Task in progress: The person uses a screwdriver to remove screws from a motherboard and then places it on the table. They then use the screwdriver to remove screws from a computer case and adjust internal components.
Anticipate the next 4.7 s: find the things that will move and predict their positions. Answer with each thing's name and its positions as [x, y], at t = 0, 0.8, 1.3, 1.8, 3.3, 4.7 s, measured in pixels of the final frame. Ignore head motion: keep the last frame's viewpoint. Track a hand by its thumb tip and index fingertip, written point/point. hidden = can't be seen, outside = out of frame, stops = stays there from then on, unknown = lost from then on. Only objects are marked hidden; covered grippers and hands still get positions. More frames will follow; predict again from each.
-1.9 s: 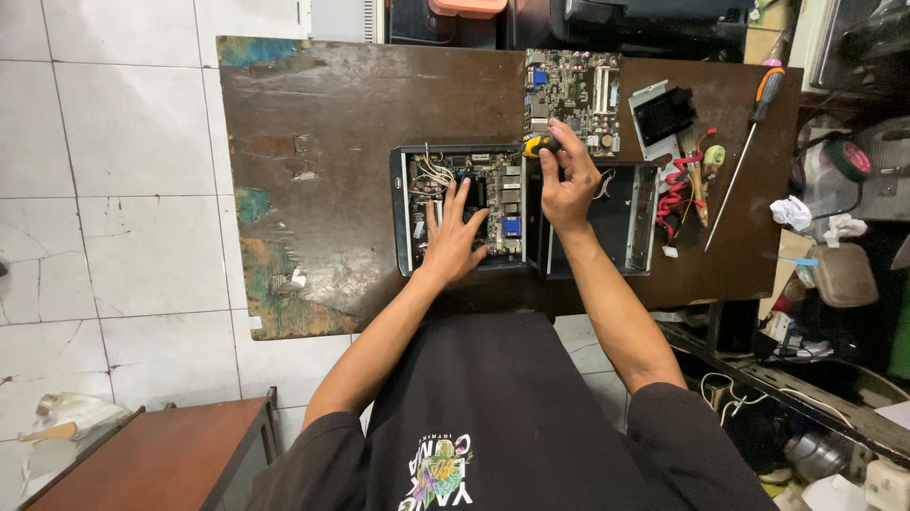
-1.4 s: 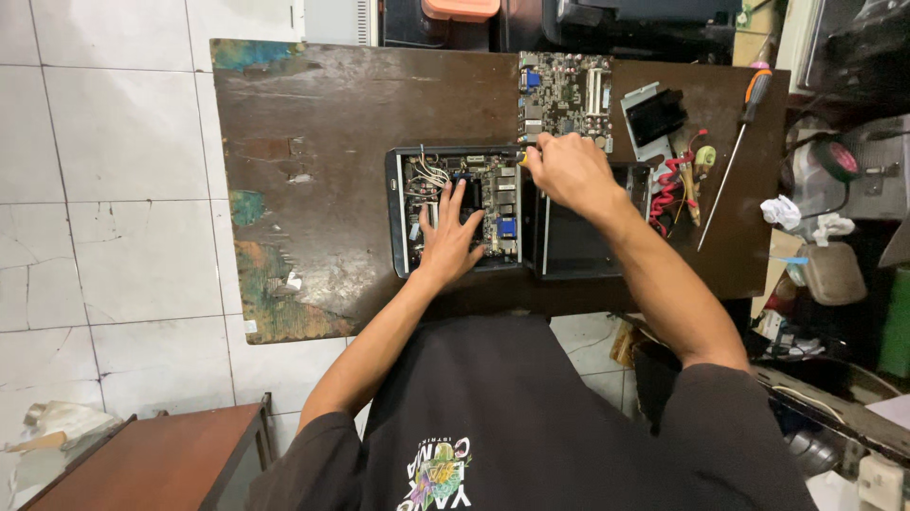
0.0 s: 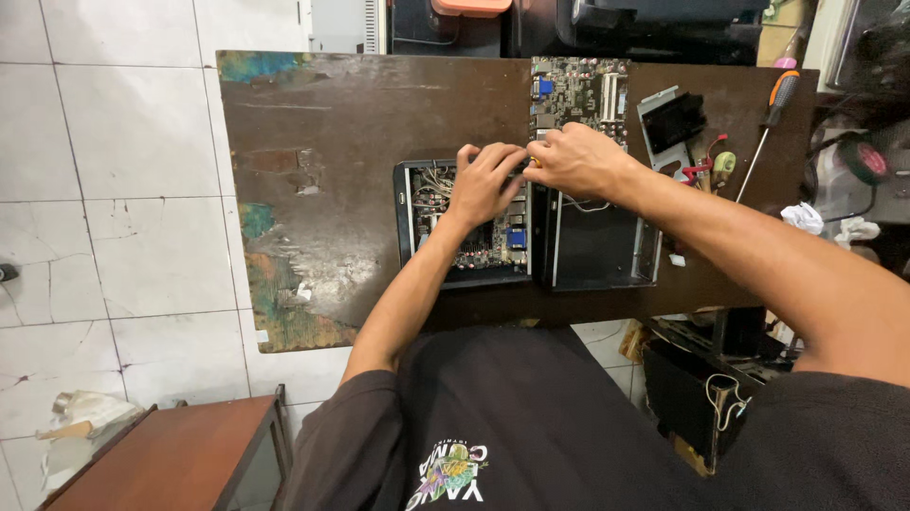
left hand: [522, 176]/[526, 153] [539, 177]/[536, 152] [538, 174]/[540, 170] [545, 173]/[551, 150] [533, 175]/[536, 160] [528, 170]/[534, 156]
right hand: [543, 165]/[536, 162] [535, 164]/[554, 161] [539, 177]/[530, 174] [538, 168]/[545, 154] [546, 177]/[536, 157] [537, 168]/[543, 178]

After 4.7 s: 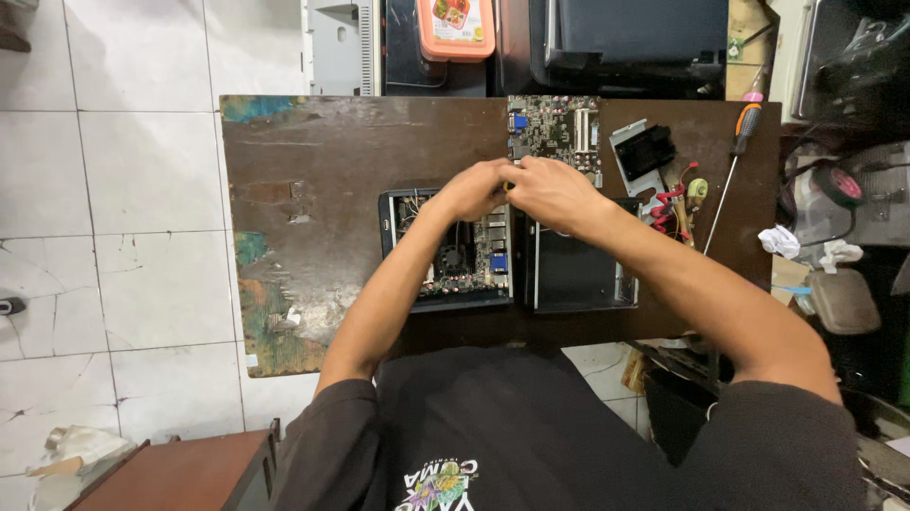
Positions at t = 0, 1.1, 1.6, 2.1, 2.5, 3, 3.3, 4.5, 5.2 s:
yellow and black screwdriver: [508, 186] [504, 186] [512, 191] [510, 189] [509, 191] [509, 193] [512, 197] [638, 255] [505, 295]
left hand: [510, 196]/[515, 183] [511, 201]/[506, 182] [511, 200]/[517, 186] [511, 198]/[517, 185] [512, 199]/[514, 186] [512, 200]/[518, 186] [515, 205]/[521, 189] [583, 238]/[592, 226] [480, 296]/[491, 285]
right hand: [516, 194]/[523, 203] [499, 193]/[494, 162] [526, 202]/[512, 178] [523, 204]/[514, 183] [523, 205]/[514, 184] [524, 209]/[515, 188] [526, 215]/[520, 196] [636, 267]/[652, 236] [512, 302]/[498, 282]

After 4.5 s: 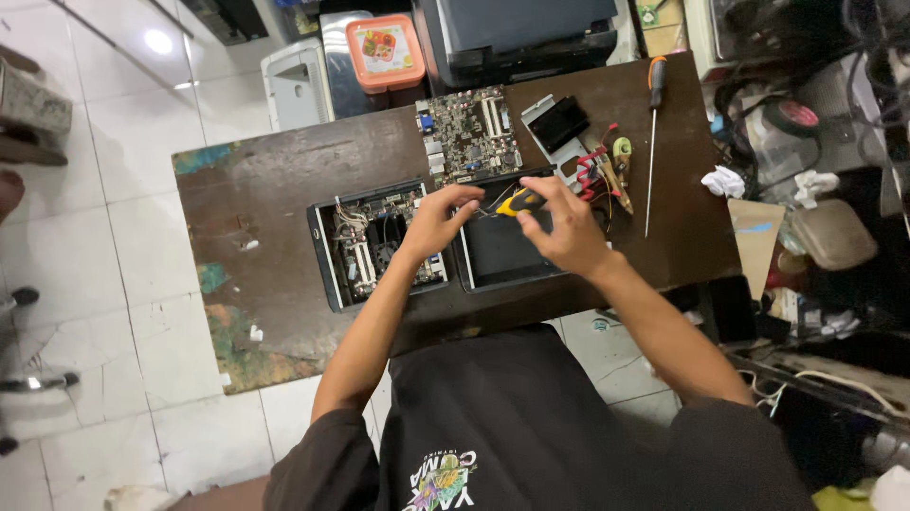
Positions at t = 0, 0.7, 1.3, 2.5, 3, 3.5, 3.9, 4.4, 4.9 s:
yellow and black screwdriver: [515, 204] [414, 270] [414, 273] [417, 282] hidden hidden hidden hidden hidden
left hand: [478, 204]/[485, 191] [417, 283]/[424, 270] [423, 279]/[429, 278] [424, 284]/[431, 280] [425, 280]/[427, 281] [424, 283]/[424, 267] [433, 280]/[415, 278] [438, 279]/[419, 281] [436, 280]/[422, 270]
right hand: [518, 216]/[520, 183] [423, 276]/[405, 259] [423, 280]/[407, 269] [427, 289]/[409, 279] [426, 279]/[434, 270] [424, 287]/[425, 282] [412, 284]/[413, 268] [410, 284]/[418, 266] [397, 292]/[401, 262]

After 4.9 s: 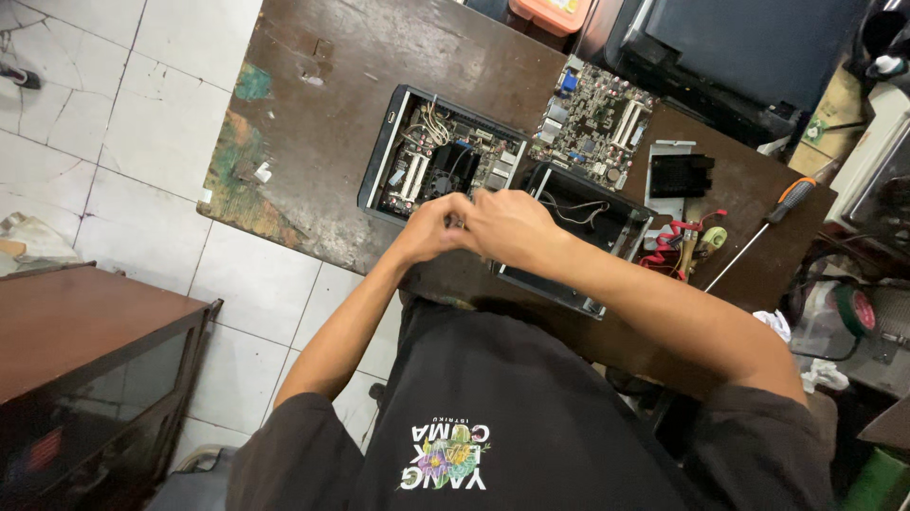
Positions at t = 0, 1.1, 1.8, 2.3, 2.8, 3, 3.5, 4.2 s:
left hand: [478, 243]/[470, 223] [480, 238]/[489, 227] [479, 237]/[481, 228] [470, 242]/[489, 219] [473, 235]/[479, 230] [462, 239]/[481, 227] [460, 234]/[450, 232] [471, 234]/[478, 232]
right hand: [446, 234]/[466, 207] [482, 236]/[468, 231] [470, 228]/[477, 209] [482, 247]/[461, 241] [480, 243]/[476, 240] [464, 245]/[467, 216] [474, 252]/[462, 228] [462, 229]/[469, 211]

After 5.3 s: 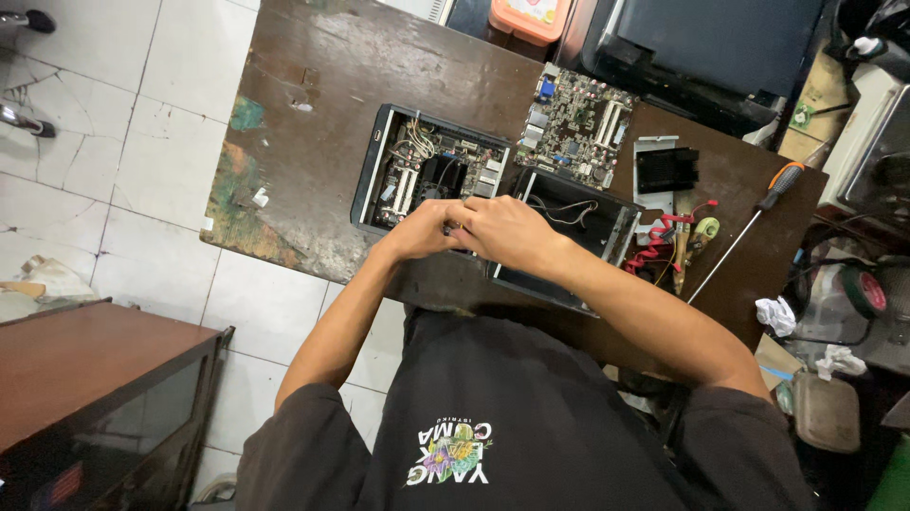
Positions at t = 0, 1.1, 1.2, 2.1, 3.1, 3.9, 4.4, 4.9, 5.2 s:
yellow and black screwdriver: hidden [474, 210] [473, 209] [519, 188] [600, 206] [527, 245] [547, 219] [573, 198] [552, 185]
open black computer case with motherboard: [432, 173] [432, 173] [432, 173] [432, 173] [432, 173] [432, 173] [433, 178] [410, 173] [392, 170]
left hand: [472, 240]/[470, 230] [458, 222]/[456, 220] [457, 223]/[459, 219] [488, 217]/[479, 209] [511, 253]/[530, 237] [469, 209]/[476, 198] [488, 229]/[499, 211] [468, 219]/[473, 206] [451, 216]/[453, 205]
right hand: [456, 234]/[461, 217] [475, 210]/[481, 203] [475, 209]/[480, 202] [496, 191]/[506, 166] [571, 189]/[593, 203] [521, 258]/[522, 244] [537, 229]/[540, 225] [509, 188]/[515, 181] [496, 174]/[498, 185]

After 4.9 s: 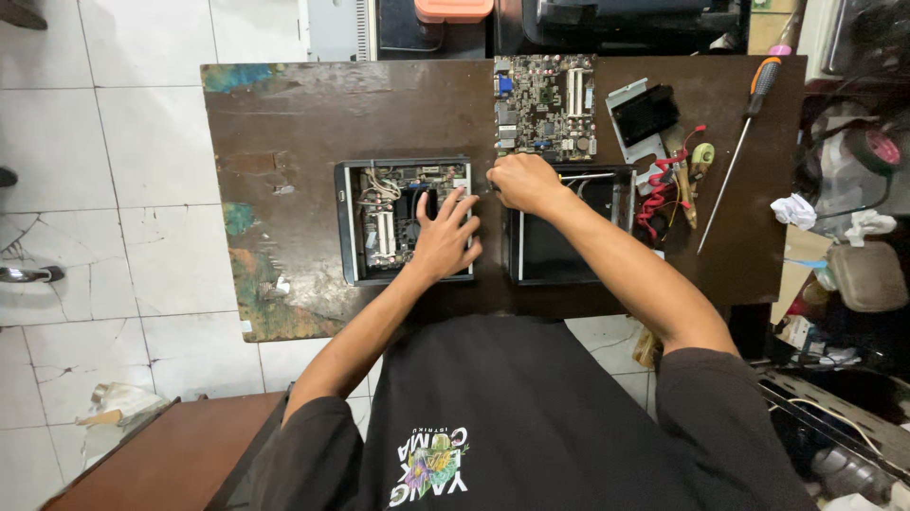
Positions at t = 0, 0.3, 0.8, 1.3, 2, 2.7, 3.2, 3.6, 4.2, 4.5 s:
yellow and black screwdriver: [563, 180] [538, 173] [529, 176] [490, 123] [443, 124] [383, 234] [345, 270] [338, 277] [336, 282] [329, 285]
open black computer case with motherboard: [405, 220] [389, 224] [386, 225] [388, 227] [379, 226] stops
left hand: [474, 239]/[474, 226] [457, 243]/[456, 233] [455, 243]/[451, 237] [377, 158]/[366, 145] [377, 168]/[362, 173] [346, 216]/[360, 200] [340, 263]/[355, 249] [342, 260]/[356, 252] stops
right hand: [500, 192]/[502, 183] [482, 181]/[487, 190] [478, 184]/[482, 192] [426, 131]/[426, 123] [379, 136]/[382, 127] [381, 240]/[373, 207] [344, 278]/[342, 270] [337, 281]/[335, 274] [335, 286]/[332, 280] [324, 296]/[324, 291]

